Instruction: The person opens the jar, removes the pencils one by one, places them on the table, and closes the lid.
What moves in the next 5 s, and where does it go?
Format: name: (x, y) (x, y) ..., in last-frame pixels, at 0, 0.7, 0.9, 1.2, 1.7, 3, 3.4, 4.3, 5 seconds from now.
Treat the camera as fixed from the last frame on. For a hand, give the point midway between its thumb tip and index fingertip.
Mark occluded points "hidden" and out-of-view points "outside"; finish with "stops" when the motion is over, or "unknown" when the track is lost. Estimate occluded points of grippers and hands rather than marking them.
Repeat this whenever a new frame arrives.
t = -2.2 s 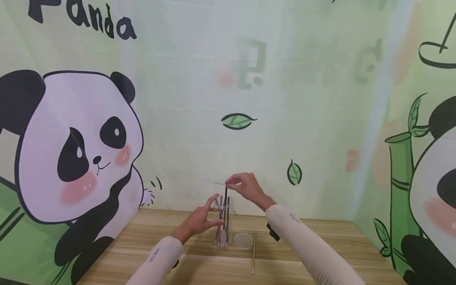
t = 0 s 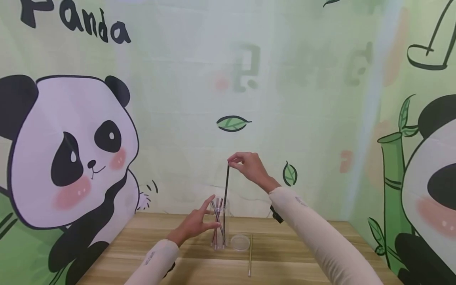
dark green pencil: (226, 188) (232, 176) (238, 178) (243, 187) (252, 210) (255, 252) (253, 255) stops
right hand: (226, 161) (232, 151) (236, 153) (240, 160) (248, 180) (253, 217) (251, 224) (251, 227) (254, 215)

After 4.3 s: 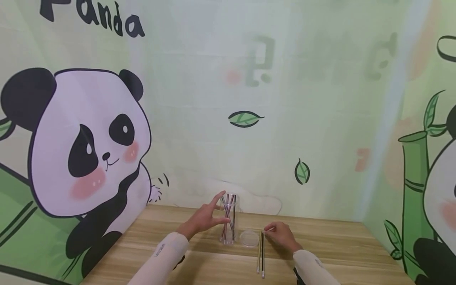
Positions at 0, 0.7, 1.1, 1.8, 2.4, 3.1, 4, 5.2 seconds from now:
blue pencil: (228, 216) (228, 216) (228, 216) (228, 216) (228, 216) (228, 216) (230, 217) (230, 207)
right hand: (260, 224) (264, 213) (260, 198) (248, 185) (231, 187) (222, 193) (224, 195) (229, 179)

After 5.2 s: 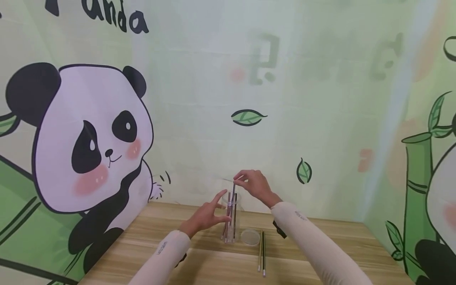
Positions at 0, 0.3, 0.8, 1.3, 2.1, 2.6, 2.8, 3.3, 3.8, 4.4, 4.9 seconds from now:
blue pencil: (232, 206) (234, 200) (238, 194) (243, 187) (247, 181) (253, 178) (258, 178) (273, 191) (276, 210) (273, 236) (271, 245)
right hand: (232, 178) (234, 173) (238, 166) (244, 161) (252, 155) (262, 156) (265, 156) (270, 164) (271, 180) (268, 201) (265, 211)

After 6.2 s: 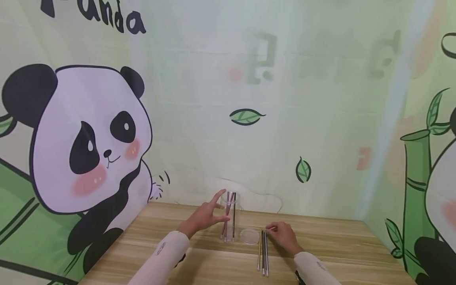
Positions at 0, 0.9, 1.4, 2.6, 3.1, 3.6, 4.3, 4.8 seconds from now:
right hand: (261, 222) (263, 206) (257, 193) (232, 185) (228, 188) (226, 189) (226, 190) (229, 185)

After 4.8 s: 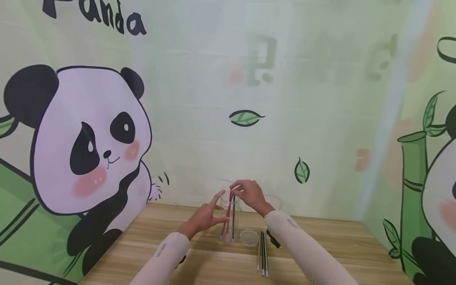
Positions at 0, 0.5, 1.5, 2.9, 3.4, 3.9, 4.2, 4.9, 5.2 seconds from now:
red pencil: (229, 212) (232, 204) (239, 191) (246, 176) (256, 177) (269, 189) (271, 203) (275, 230) (275, 239)
right hand: (228, 186) (232, 177) (240, 163) (250, 152) (257, 152) (266, 162) (267, 173) (271, 197) (271, 204)

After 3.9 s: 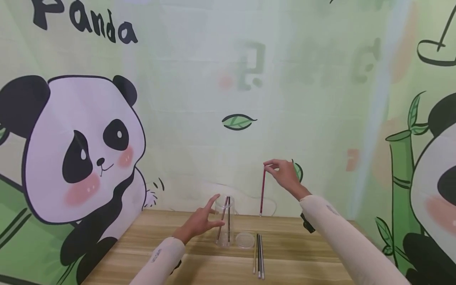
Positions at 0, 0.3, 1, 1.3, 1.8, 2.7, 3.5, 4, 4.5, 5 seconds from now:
red pencil: (263, 191) (265, 205) (270, 231) (270, 240) (269, 250) (265, 257) stops
right hand: (259, 164) (261, 175) (266, 199) (266, 206) (263, 215) (258, 227) (261, 225) (259, 215) (252, 198) (243, 191)

